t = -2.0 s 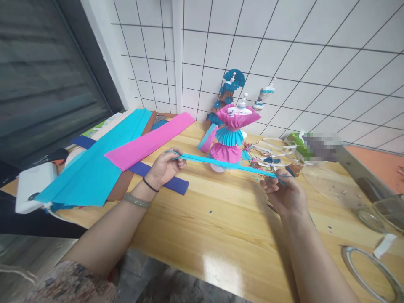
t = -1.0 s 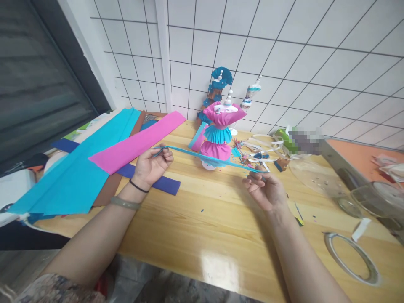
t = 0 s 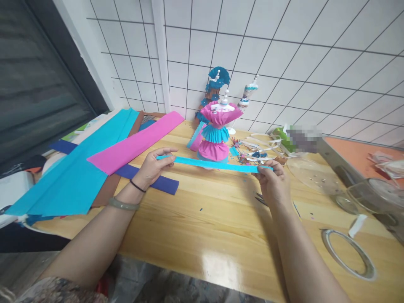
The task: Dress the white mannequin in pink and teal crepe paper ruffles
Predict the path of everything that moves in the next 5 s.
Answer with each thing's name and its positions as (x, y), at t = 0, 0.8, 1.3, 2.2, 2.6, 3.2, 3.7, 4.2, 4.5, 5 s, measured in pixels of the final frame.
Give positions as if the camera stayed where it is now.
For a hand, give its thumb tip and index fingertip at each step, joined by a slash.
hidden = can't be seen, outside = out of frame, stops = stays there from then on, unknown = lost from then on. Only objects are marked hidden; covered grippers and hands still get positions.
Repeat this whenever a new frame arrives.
narrow teal crepe paper strip: (215, 165) (231, 174) (230, 180) (225, 181) (228, 184) (209, 186) (204, 183) (230, 184) stops
left hand: (176, 158)/(176, 150) (191, 187)/(194, 179) (195, 191)/(197, 193) (198, 188)/(202, 185) (198, 177)/(201, 187) (199, 180)/(194, 191) (198, 180)/(195, 187) (199, 193)/(201, 188) (199, 194)/(194, 192) (199, 195)/(193, 194)
right hand: (258, 167)/(265, 165) (269, 163)/(278, 160) (269, 164)/(278, 161) (201, 196)/(195, 191) (203, 193)/(200, 192) (212, 188)/(208, 179) (206, 189)/(203, 184) (201, 195)/(201, 197) (199, 198)/(197, 197) (203, 197)/(201, 198)

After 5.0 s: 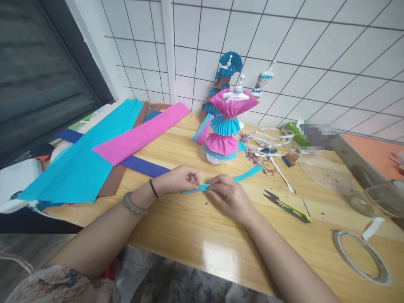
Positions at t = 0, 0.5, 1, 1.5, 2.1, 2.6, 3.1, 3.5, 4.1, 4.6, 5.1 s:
narrow teal crepe paper strip: (236, 179) (219, 190) (220, 190) (220, 189) (219, 188) (219, 187) (215, 175) (204, 165) (202, 163) (200, 162) (198, 162)
left hand: (204, 189)/(199, 187) (203, 189)/(202, 185) (204, 193)/(205, 186) (202, 189)/(204, 184) (202, 183)/(206, 179) (203, 179)/(201, 180) (196, 163)/(192, 161) (185, 152)/(182, 135) (181, 147)/(175, 128) stops
right hand: (209, 191)/(207, 193) (209, 189)/(210, 191) (209, 189)/(210, 191) (210, 189)/(212, 190) (210, 187)/(207, 186) (210, 187)/(208, 186) (216, 186)/(218, 176) (219, 185)/(221, 177) (220, 183)/(223, 188) (219, 181)/(227, 192) (220, 178)/(229, 190)

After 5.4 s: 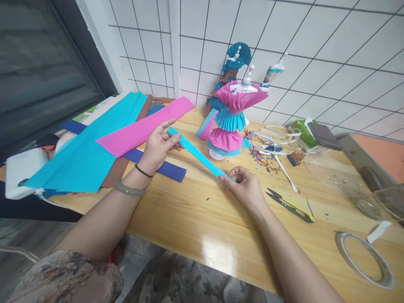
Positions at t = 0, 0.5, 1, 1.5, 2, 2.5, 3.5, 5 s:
left hand: (183, 136)/(177, 121) (181, 135)/(174, 120) (202, 158)/(203, 154) (210, 171)/(210, 167) (208, 165)/(207, 168) (202, 158)/(206, 158) (205, 168)/(204, 168) (193, 149)/(196, 150)
right hand: (220, 176)/(227, 177) (220, 176)/(223, 181) (214, 176)/(219, 182) (211, 177)/(213, 183) (213, 179)/(212, 182) (218, 178)/(215, 178) (216, 179)/(213, 180) (214, 181)/(211, 185)

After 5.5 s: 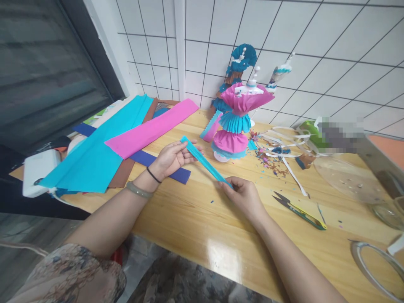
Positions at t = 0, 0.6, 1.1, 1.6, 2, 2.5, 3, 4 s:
left hand: (187, 142)/(197, 142) (208, 165)/(207, 162) (201, 153)/(203, 157) (188, 141)/(192, 144) (190, 140)/(200, 146) (210, 166)/(210, 168) (189, 143)/(189, 144) (209, 161)/(209, 167)

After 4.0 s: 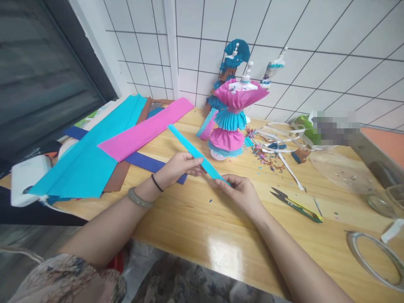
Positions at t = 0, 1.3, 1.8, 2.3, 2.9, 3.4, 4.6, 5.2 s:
narrow teal crepe paper strip: (199, 157) (193, 151) (195, 152) (206, 169) (208, 172) (208, 172) (214, 168) (215, 168)
left hand: (206, 160)/(206, 166) (194, 146)/(192, 150) (196, 150)/(193, 154) (197, 163)/(196, 165) (199, 163)/(198, 167) (196, 164)/(196, 167) (181, 149)/(182, 148) (176, 142)/(180, 144)
right hand: (215, 181)/(213, 187) (226, 174)/(226, 173) (231, 171)/(231, 171) (254, 186)/(251, 179) (204, 204)/(213, 179) (231, 207)/(240, 183) (239, 208)/(249, 188) (241, 205)/(249, 188)

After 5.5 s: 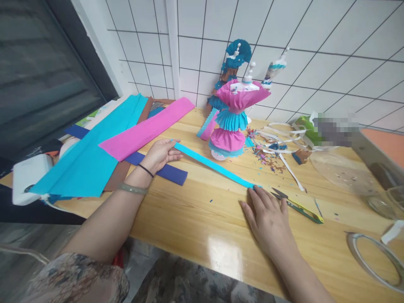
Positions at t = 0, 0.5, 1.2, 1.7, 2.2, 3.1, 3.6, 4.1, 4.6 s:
narrow teal crepe paper strip: (215, 167) (209, 164) (204, 159) (211, 173) (214, 174) (201, 163) (199, 152) (205, 154) (209, 121)
left hand: (177, 141)/(180, 141) (178, 138)/(181, 136) (168, 130)/(174, 123) (171, 131)/(175, 127) (175, 131)/(179, 135) (193, 148)/(191, 151) (192, 143)/(189, 148) (202, 151)/(200, 153) (207, 120)/(204, 123)
right hand: (245, 202)/(248, 190) (243, 193)/(243, 180) (221, 185)/(224, 185) (227, 192)/(232, 198) (228, 191)/(233, 196) (222, 189)/(226, 195) (234, 177)/(235, 179) (242, 169)/(242, 171) (270, 125)/(268, 128)

